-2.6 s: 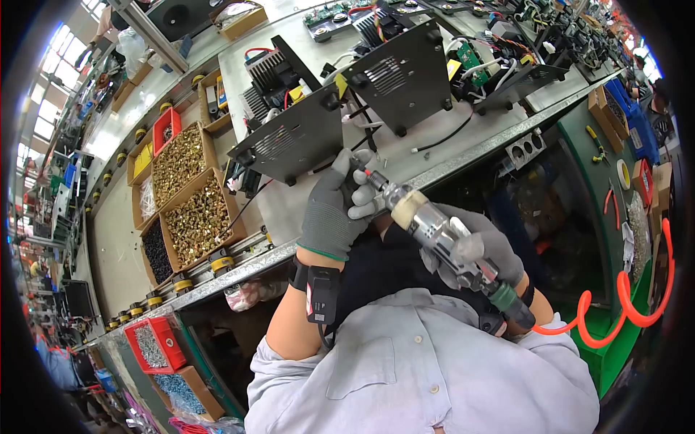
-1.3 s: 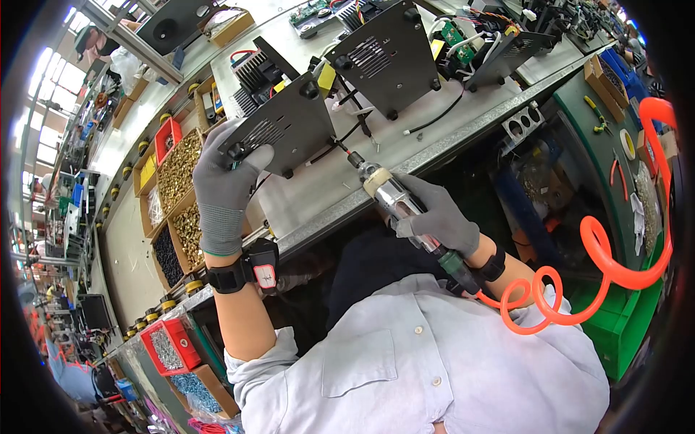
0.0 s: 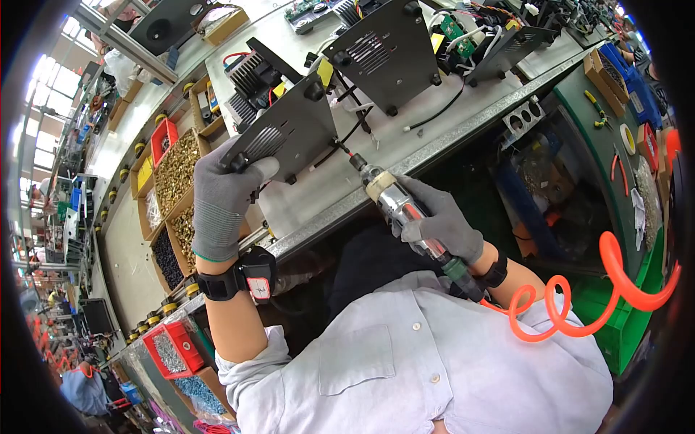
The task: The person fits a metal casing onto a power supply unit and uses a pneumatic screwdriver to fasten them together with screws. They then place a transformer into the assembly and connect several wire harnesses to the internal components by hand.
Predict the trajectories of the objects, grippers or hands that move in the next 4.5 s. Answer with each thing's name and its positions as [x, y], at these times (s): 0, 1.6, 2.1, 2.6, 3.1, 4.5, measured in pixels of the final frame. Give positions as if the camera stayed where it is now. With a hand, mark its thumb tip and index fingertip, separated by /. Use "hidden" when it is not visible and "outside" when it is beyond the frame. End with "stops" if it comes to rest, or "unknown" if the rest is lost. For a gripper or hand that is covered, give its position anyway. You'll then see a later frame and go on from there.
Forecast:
pneumatic screwdriver: [406, 214] [546, 214] [529, 143] [520, 145] stops
left hand: [274, 163]/[272, 139] [329, 193]/[334, 169] [372, 160]/[372, 146] [391, 164]/[388, 159] [392, 153]/[393, 146] [174, 331]/[163, 327]
right hand: [407, 233]/[388, 182] [569, 224]/[527, 196] [535, 128]/[524, 140] [493, 180]/[481, 178] [474, 157]/[468, 155] [381, 162]/[375, 154]

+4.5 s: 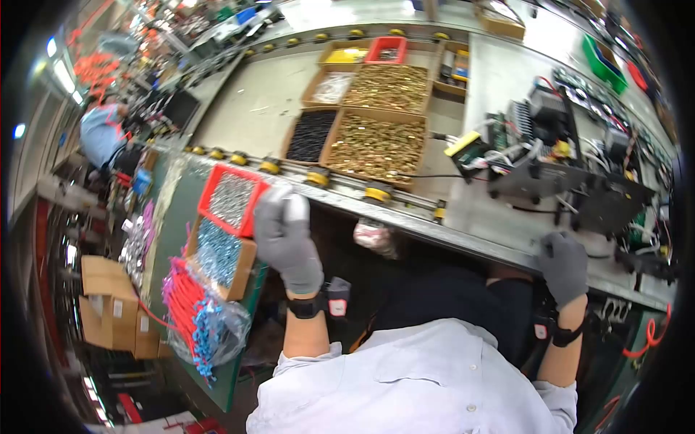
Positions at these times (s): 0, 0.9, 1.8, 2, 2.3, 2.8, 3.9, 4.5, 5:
power supply unit with black vented casing: [532, 150] [532, 150] [541, 193] [543, 188] [540, 191] [535, 180] [547, 191] [553, 189] [571, 205]
power supply unit with black vented casing: [610, 184] [610, 184] [629, 157] stops
yellow-topped transformer: [468, 153] [468, 153] [466, 196] [476, 188] [470, 185] [479, 163] hidden hidden [482, 160]
twisted red, yellow and black wire harness: hidden hidden [558, 209] [562, 196] [534, 201] [518, 202] [512, 208] [541, 205] [576, 177]
thin red and black wire with white plug: hidden hidden hidden hidden hidden hidden [500, 123] [525, 143] hidden
left hand: [293, 203]/[286, 190] [484, 195]/[469, 127] [537, 254]/[549, 229] [524, 258]/[515, 191] [443, 228]/[433, 178] [465, 159]/[466, 125] [505, 134]/[509, 124] [522, 149]/[533, 133] [556, 201]/[565, 143]
right hand: [545, 252]/[547, 243] [574, 235]/[585, 210] [633, 168]/[644, 149] [588, 217]/[592, 198] [569, 234]/[567, 210] [517, 238]/[521, 228] [563, 220]/[546, 205] [574, 208]/[563, 191] [580, 187]/[578, 171]

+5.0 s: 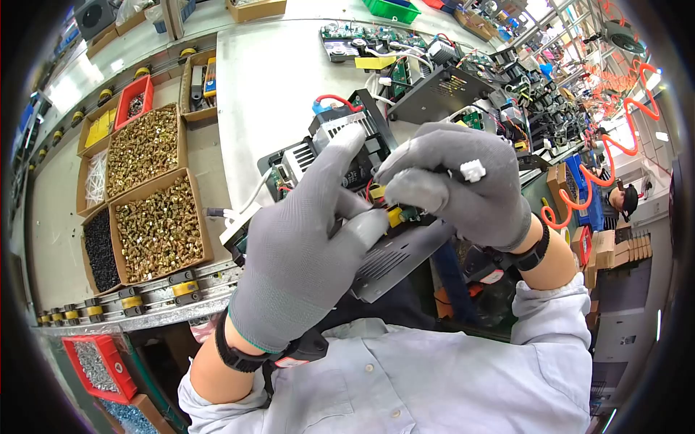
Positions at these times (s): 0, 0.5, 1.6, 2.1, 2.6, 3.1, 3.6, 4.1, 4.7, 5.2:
twisted red, yellow and black wire harness: [382, 187] [415, 198] [406, 207] [411, 210] [429, 205] [476, 213] [472, 157] [408, 197] [415, 237] [423, 240]
thin red and black wire with white plug: hidden hidden [351, 169] [362, 169] [357, 170] [410, 219] [431, 223] hidden hidden hidden
left hand: [366, 219]/[348, 138] [387, 198]/[382, 159] [342, 180]/[334, 174] [352, 184]/[344, 173] [346, 185]/[340, 173] [387, 235]/[391, 219] [418, 225]/[413, 222] [391, 218]/[392, 211] [396, 254]/[398, 238] [394, 280]/[364, 260]
right hand: [394, 200]/[382, 175] [399, 170]/[399, 169] [451, 230]/[444, 232] [457, 228]/[452, 227] [465, 216]/[451, 215] [491, 206]/[485, 189] [464, 195]/[442, 184] [431, 213]/[437, 203] [422, 208]/[407, 198] [458, 209]/[454, 202]

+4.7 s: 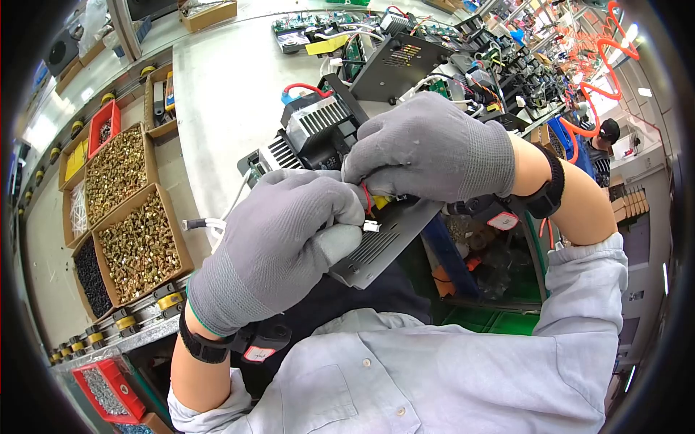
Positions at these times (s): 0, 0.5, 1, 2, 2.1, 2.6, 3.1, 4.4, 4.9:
power supply unit with black vented casing: [337, 168] [337, 168] [337, 168] [337, 168] [337, 168] [337, 168] [337, 168] [368, 166] [370, 167]
twisted red, yellow and black wire harness: [369, 217] [352, 220] [394, 226] [404, 155] [396, 159] [394, 157] [459, 164] [413, 142] [414, 138]
thin red and black wire with white plug: hidden hidden hidden [368, 151] [377, 154] [385, 161] [393, 160] hidden hidden
left hand: [349, 238]/[345, 220] [312, 268]/[285, 248] [262, 190]/[261, 177] [349, 165]/[346, 160] [356, 161]/[352, 159] [369, 165]/[358, 168] [380, 176]/[377, 164] [366, 164]/[378, 157] [369, 159]/[374, 155]
right hand: [374, 184]/[357, 176] [418, 179]/[412, 173] [394, 211]/[384, 198] [443, 177]/[429, 169] [427, 177]/[418, 162] [424, 168]/[402, 139] [414, 166]/[399, 154] [442, 153]/[414, 127] [439, 156]/[411, 123]

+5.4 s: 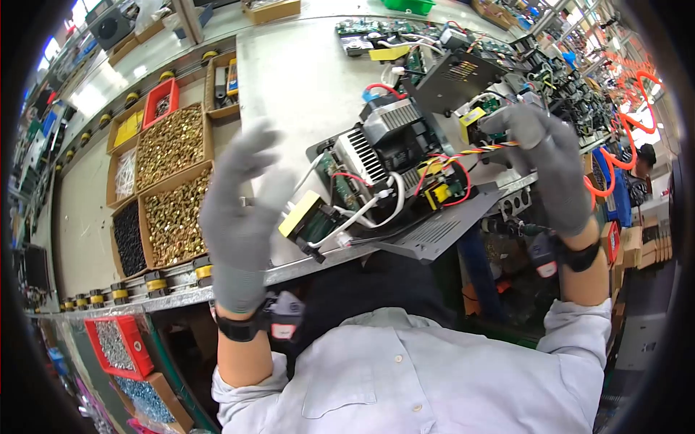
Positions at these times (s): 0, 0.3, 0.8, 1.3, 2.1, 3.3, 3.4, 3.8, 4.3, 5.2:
yellow-topped transformer: [309, 220] [311, 218] [321, 149] [336, 158] [269, 169] [347, 205] [328, 198] [311, 195] [230, 168] [253, 217]
twisted red, yellow and black wire harness: [472, 151] [419, 179] hidden hidden hidden [422, 160] [421, 154] [358, 135] [291, 113] [332, 154]
left hand: [301, 185]/[271, 136] [316, 254]/[276, 197] [331, 189]/[261, 113] [349, 178]/[281, 131] [230, 205]/[258, 152] [304, 216]/[330, 159] [293, 215]/[326, 153] [282, 211]/[277, 145] [256, 191]/[204, 153] [249, 234]/[219, 203]
right hand: [508, 125]/[496, 134] [410, 122]/[389, 73] [374, 150]/[368, 138] [390, 143]/[378, 131] [351, 183]/[322, 167] [408, 229]/[411, 225] [412, 221]/[409, 217] [402, 162]/[383, 160] [348, 182]/[306, 152] [285, 165]/[274, 156]

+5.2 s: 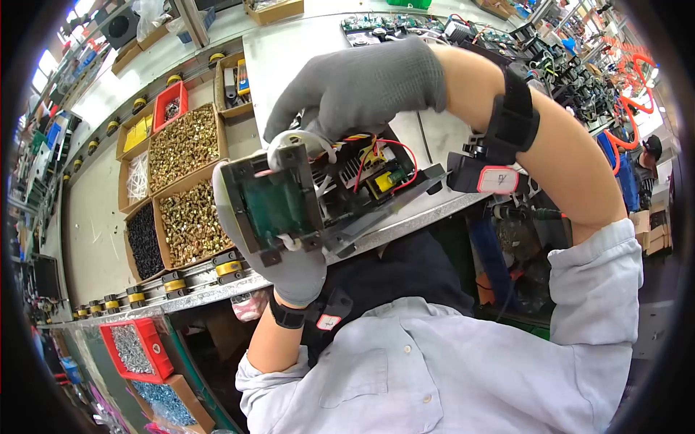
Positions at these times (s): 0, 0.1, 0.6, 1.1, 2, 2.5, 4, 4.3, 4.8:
power supply unit with black vented casing: [364, 179] [364, 179] [363, 135] [364, 149] [362, 150] [368, 150] [378, 139] [335, 77] [332, 75]
yellow-topped transformer: [276, 204] [278, 207] [335, 181] [376, 182] [372, 164] [378, 172] [380, 156] [320, 66] [314, 60]
twisted red, yellow and black wire harness: [353, 138] [348, 133] [439, 149] [439, 149] [439, 149] [439, 149] [413, 181] [327, 74] hidden
left hand: [275, 219]/[241, 192] [279, 222]/[238, 189] [328, 197]/[294, 120] [339, 185]/[377, 141] [342, 178]/[354, 130] [354, 189]/[371, 137] [395, 189]/[375, 119] [320, 116]/[318, 49] [452, 162]/[437, 99]
right hand: [311, 148]/[297, 141] [312, 118]/[291, 116] [436, 179]/[431, 161] [440, 164]/[455, 134] [444, 134]/[438, 102] [450, 190]/[456, 133] [418, 172]/[403, 111] [380, 92]/[364, 35] [574, 129]/[578, 104]

